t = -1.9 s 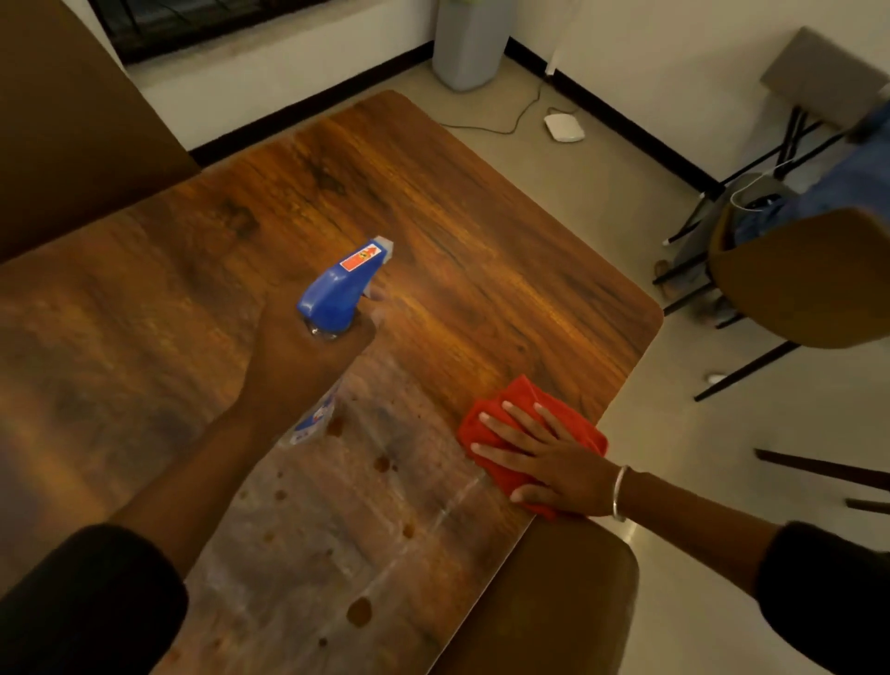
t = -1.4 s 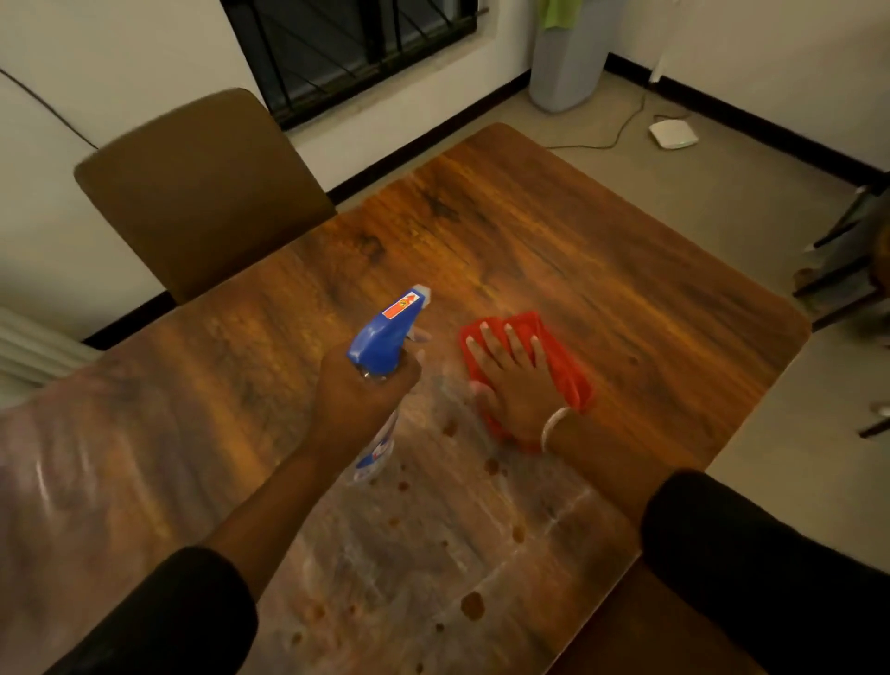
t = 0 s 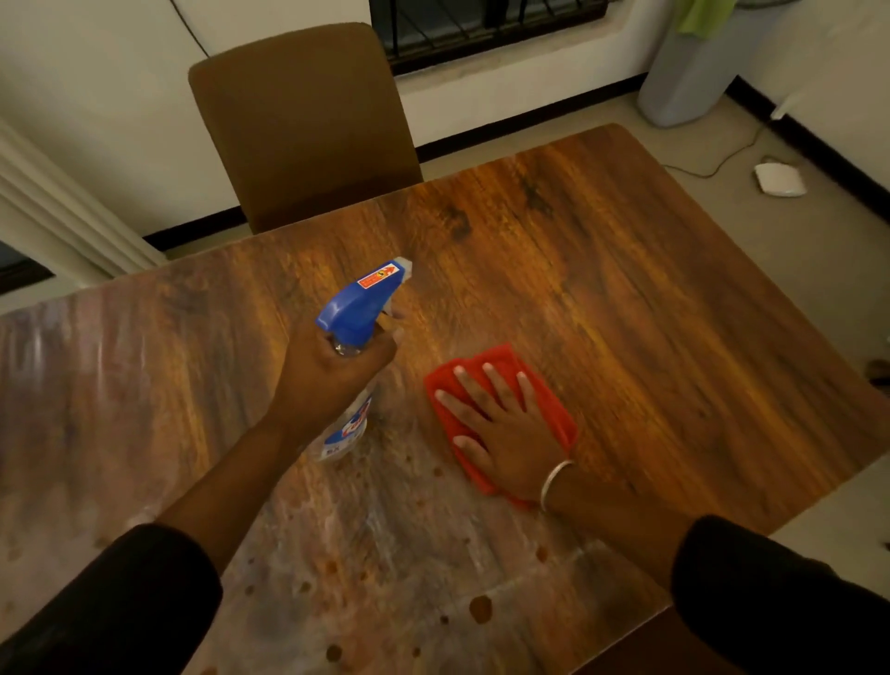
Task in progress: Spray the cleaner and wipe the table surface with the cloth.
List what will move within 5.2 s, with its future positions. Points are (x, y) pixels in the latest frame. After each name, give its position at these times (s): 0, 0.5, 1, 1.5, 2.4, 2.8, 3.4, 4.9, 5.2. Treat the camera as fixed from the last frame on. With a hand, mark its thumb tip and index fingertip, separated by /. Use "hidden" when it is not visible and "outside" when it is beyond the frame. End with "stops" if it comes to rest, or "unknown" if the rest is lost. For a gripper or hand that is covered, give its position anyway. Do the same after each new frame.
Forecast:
spray bottle with blue trigger head: (350, 348) (348, 449) (392, 544) (345, 531) (187, 613) (139, 668) outside outside outside
red cleaning cloth: (501, 420) (521, 495) (571, 590) (574, 607) (424, 416) (409, 463) (424, 464) (260, 661) (234, 548)
left hand: (394, 322)/(394, 307) (397, 437)/(387, 434) (445, 541)/(441, 538) (390, 535)/(363, 538) (243, 591)/(230, 598) (197, 643)/(190, 644) outside outside outside
right hand: (460, 438)/(447, 391) (472, 490)/(479, 441) (527, 556)/(557, 510) (524, 569)/(556, 522) (385, 417)/(364, 375) (371, 470)/(345, 428) (376, 475)/(370, 424) outside/(194, 620) (167, 566)/(168, 499)

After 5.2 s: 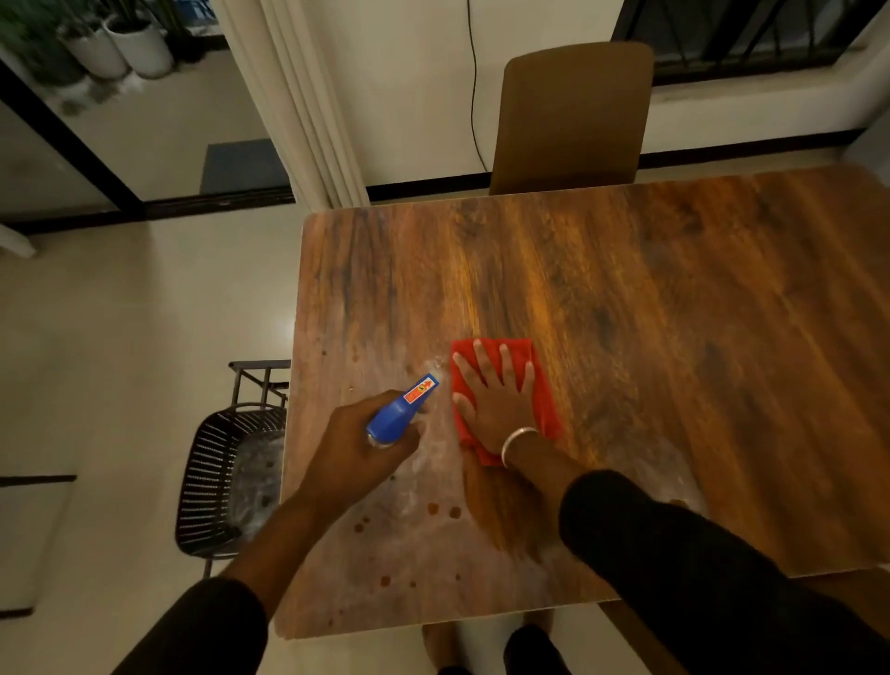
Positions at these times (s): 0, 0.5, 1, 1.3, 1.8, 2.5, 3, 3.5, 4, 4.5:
spray bottle with blue trigger head: (382, 437) (371, 418) (440, 401) (520, 412) (595, 423) (551, 417) (465, 418) (339, 494) (230, 576) (176, 607)
red cleaning cloth: (502, 399) (508, 509) (533, 519) (645, 484) (652, 532) (710, 519) (629, 491) (539, 535) (461, 569) (358, 580)
left hand: (422, 424)/(425, 402) (409, 405)/(410, 395) (477, 398)/(471, 395) (555, 415)/(547, 416) (637, 425)/(629, 429) (594, 421)/(586, 414) (504, 414)/(487, 410) (389, 466)/(387, 453) (285, 542)/(273, 546) (229, 572)/(219, 574)
right hand: (459, 395)/(463, 353) (468, 532)/(463, 479) (488, 511)/(500, 468) (608, 454)/(637, 425) (622, 491)/(667, 469) (667, 472)/(711, 455) (579, 465)/(613, 427) (495, 554)/(493, 489) (420, 608)/(413, 540) (308, 620)/(306, 550)

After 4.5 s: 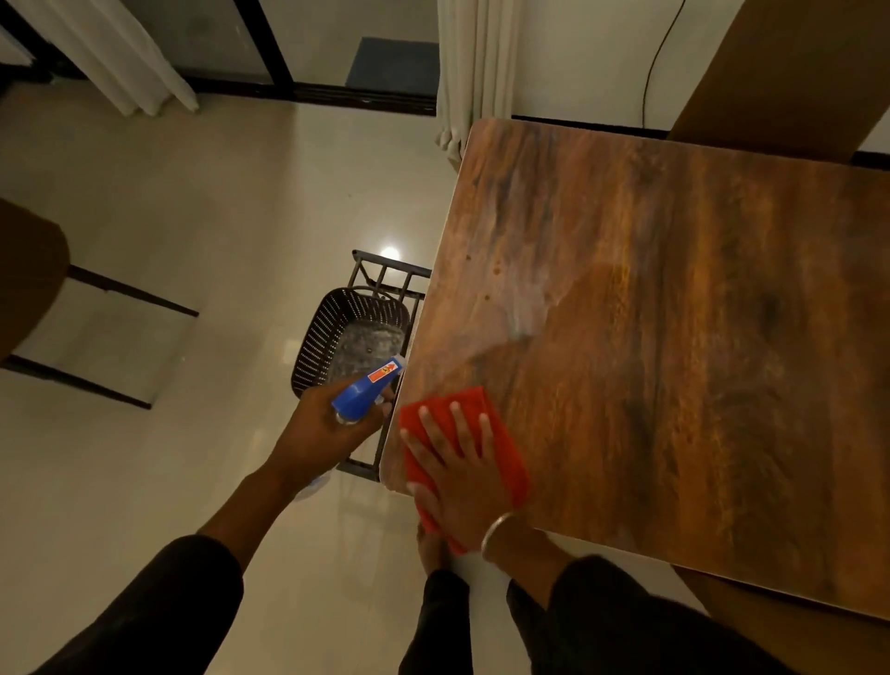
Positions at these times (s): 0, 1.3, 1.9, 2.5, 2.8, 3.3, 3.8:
spray bottle with blue trigger head: (346, 416) (370, 310) (349, 303) (365, 276) (383, 261) (426, 237) (454, 206)
red cleaning cloth: (460, 463) (516, 369) (492, 328) (502, 293) (575, 227) (598, 191) (568, 195)
left hand: (390, 405)/(381, 404) (400, 306)/(400, 293) (378, 295)/(373, 286) (388, 266)/(389, 256) (408, 249)/(405, 235) (450, 236)/(448, 220) (485, 205)/(476, 192)
right hand: (412, 478)/(420, 422) (476, 364)/(487, 325) (453, 319)/(464, 284) (467, 284)/(480, 252) (541, 200)/(574, 179) (566, 171)/(593, 146) (537, 184)/(547, 154)

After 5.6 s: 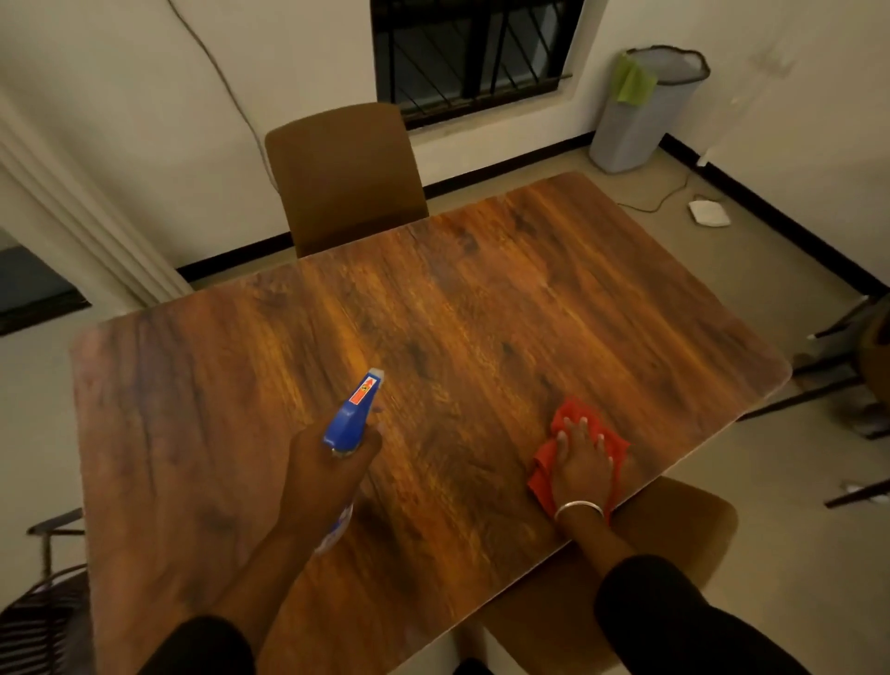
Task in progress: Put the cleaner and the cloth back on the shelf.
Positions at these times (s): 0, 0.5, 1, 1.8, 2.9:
spray bottle with blue trigger head: (342, 448) (352, 405) (87, 495) outside outside
red cleaning cloth: (577, 458) (479, 441) (343, 418) (23, 594) outside
left hand: (383, 428)/(377, 409) (390, 373)/(375, 357) (149, 429)/(142, 440) outside outside

